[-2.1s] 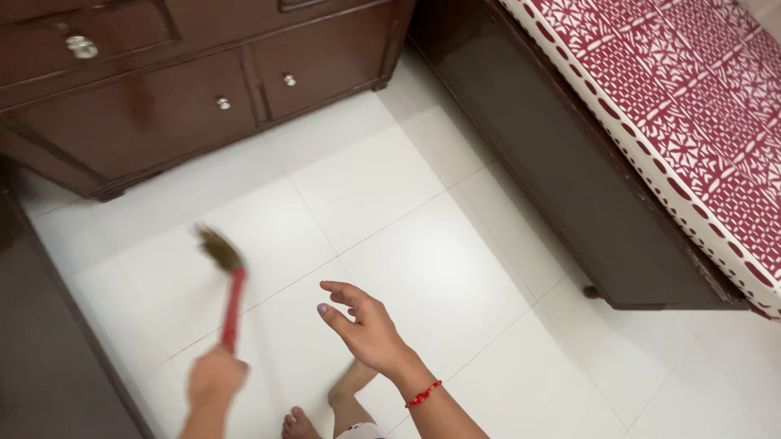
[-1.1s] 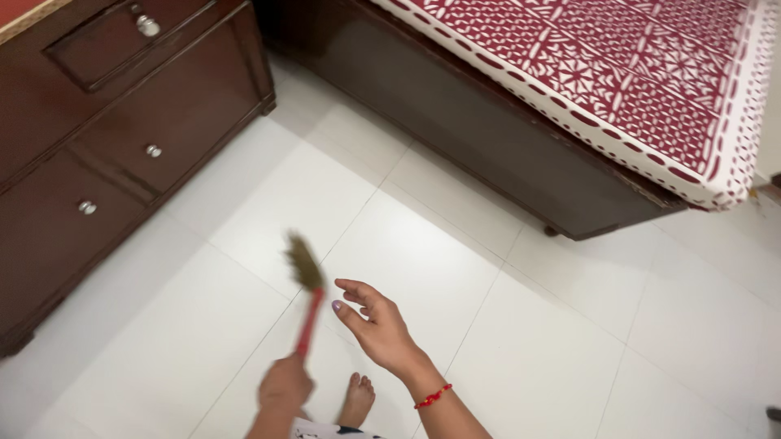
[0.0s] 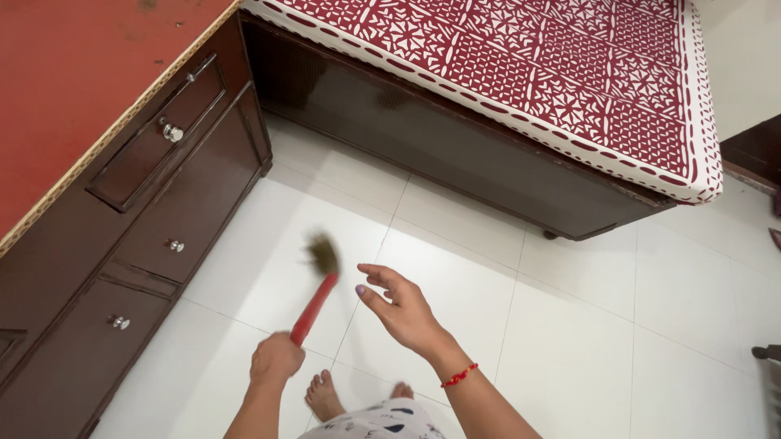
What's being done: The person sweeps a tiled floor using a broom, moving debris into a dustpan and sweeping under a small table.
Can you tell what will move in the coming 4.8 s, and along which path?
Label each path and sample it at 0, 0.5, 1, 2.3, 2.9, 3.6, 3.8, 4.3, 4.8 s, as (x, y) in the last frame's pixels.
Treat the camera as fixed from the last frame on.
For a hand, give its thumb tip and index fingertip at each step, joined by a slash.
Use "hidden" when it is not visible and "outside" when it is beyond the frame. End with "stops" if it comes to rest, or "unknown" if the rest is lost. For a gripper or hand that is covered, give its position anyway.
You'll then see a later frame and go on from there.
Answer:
grass broom with red handle: (321, 295) (257, 261) (385, 209) (409, 230) (453, 220) (471, 219) (452, 233) (547, 274) (611, 360)
left hand: (294, 352)/(294, 343) (261, 321)/(249, 318) (344, 261)/(340, 241) (397, 266)/(385, 265) (411, 234)/(410, 231) (427, 218)/(429, 217) (419, 247)/(413, 244) (489, 272)/(490, 267) (557, 344)/(551, 343)
right hand: (360, 289)/(359, 270) (380, 253)/(377, 239) (404, 197)/(398, 189) (541, 223)/(536, 219) (526, 195)/(522, 192) (547, 194)/(546, 195) (557, 208)/(555, 210) (622, 259)/(616, 258) (691, 362)/(686, 359)

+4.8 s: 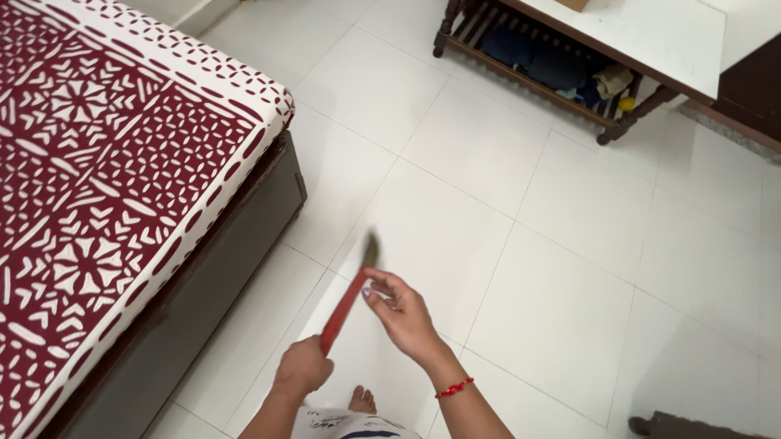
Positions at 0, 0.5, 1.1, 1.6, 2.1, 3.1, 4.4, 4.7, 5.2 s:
grass broom with red handle: (354, 290) (389, 345) (374, 223) (322, 218) (443, 291) (583, 292) (517, 188) (537, 145) (608, 233)
left hand: (321, 364)/(320, 356) (341, 353)/(338, 346) (330, 273)/(327, 264) (282, 251)/(279, 252) (408, 303)/(406, 294) (538, 292)/(526, 284) (484, 204)/(476, 207) (521, 186)/(508, 182) (572, 244)/(566, 238)
right hand: (365, 291)/(364, 272) (441, 260)/(443, 252) (409, 228)/(415, 223) (406, 221)/(413, 216) (464, 230)/(466, 222) (628, 256)/(624, 250) (646, 178)/(640, 177) (658, 166)/(649, 166) (718, 180)/(705, 178)

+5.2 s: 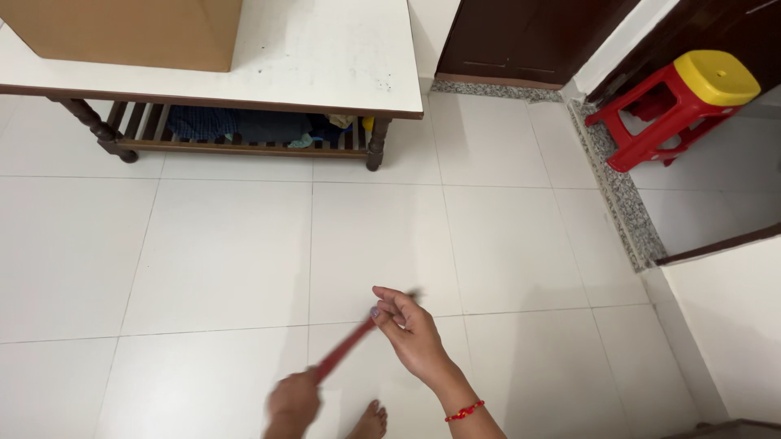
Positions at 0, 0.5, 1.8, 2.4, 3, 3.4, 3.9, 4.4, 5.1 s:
grass broom with red handle: (360, 333) (284, 254) (352, 203) (221, 199) (286, 210) (432, 171) (402, 156) (432, 143) (453, 125)
left hand: (315, 388)/(313, 372) (289, 325)/(270, 328) (331, 257)/(323, 246) (256, 256)/(238, 259) (318, 263)/(306, 272) (419, 223)/(411, 228) (420, 189)/(409, 198) (423, 174)/(416, 181) (441, 146)/(444, 164)
right hand: (374, 311)/(374, 293) (393, 276)/(389, 261) (370, 223)/(370, 219) (336, 206)/(334, 202) (381, 166)/(374, 162) (453, 152)/(445, 147) (520, 128)/(510, 128) (504, 74)/(494, 75) (499, 58)/(489, 57)

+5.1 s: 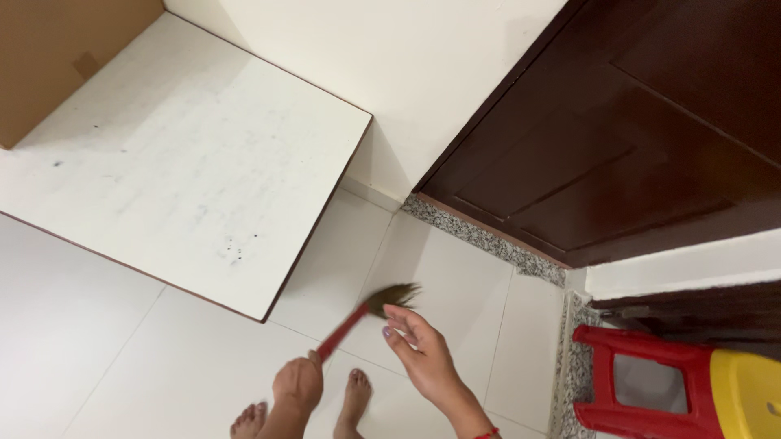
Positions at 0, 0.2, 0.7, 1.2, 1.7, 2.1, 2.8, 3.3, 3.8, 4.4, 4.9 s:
grass broom with red handle: (354, 320) (336, 276) (285, 336) (176, 376) (113, 405) outside outside outside outside outside outside
left hand: (313, 350)/(310, 373) (327, 336)/(320, 342) (254, 426)/(248, 420) outside outside outside outside outside outside outside outside
right hand: (385, 331)/(386, 308) (426, 330)/(423, 311) (361, 309)/(354, 290) (257, 344)/(248, 322) outside/(63, 408) outside outside outside outside outside unknown

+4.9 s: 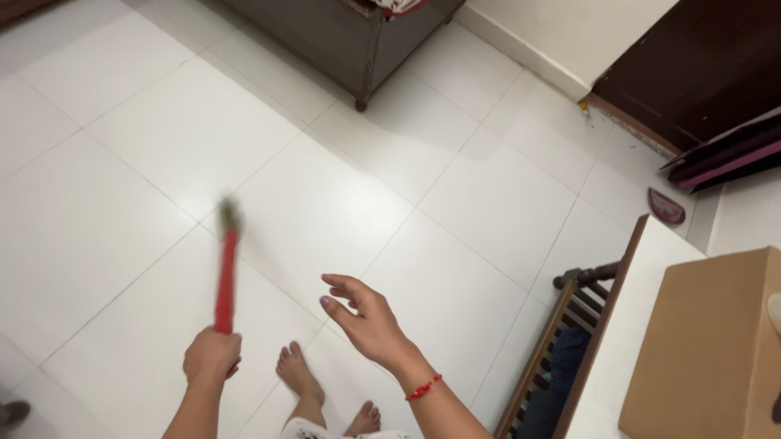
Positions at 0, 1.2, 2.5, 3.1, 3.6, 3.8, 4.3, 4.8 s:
grass broom with red handle: (227, 266) (175, 283) (301, 160) (338, 195) (188, 157) (243, 168) (155, 107) (253, 131)
left hand: (232, 340)/(229, 338) (192, 351)/(186, 340) (255, 232)/(256, 210) (303, 228)/(306, 225) (205, 215)/(195, 207) (226, 212)/(221, 214) (125, 170)/(122, 156) (218, 185)/(223, 178)
right hand: (324, 300)/(325, 281) (165, 212)/(186, 204) (268, 129)/(272, 128) (310, 116)/(313, 115) (244, 52)/(254, 56) (216, 38)/(229, 43) (144, 10)/(163, 19) (194, 28)/(208, 36)

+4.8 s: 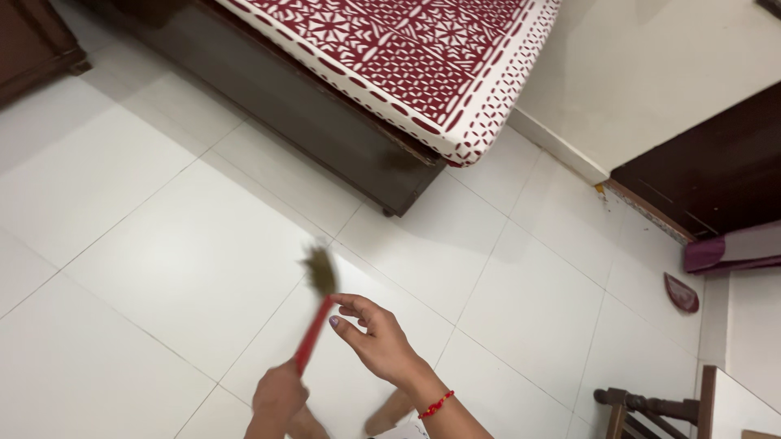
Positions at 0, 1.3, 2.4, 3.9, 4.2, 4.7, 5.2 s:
grass broom with red handle: (323, 310) (444, 339) (487, 337) (464, 230) (542, 263) (479, 186) (578, 238)
left hand: (297, 388)/(295, 369) (445, 418)/(426, 401) (470, 369)/(457, 360) (452, 265)/(439, 260) (511, 274)/(505, 270) (473, 223)/(460, 217) (544, 244)/(541, 235)
right hand: (333, 320)/(332, 302) (569, 383)/(557, 365) (616, 388)/(603, 377) (604, 256)/(593, 253) (611, 240)/(600, 237) (619, 217)/(607, 216) (630, 223)/(619, 221)

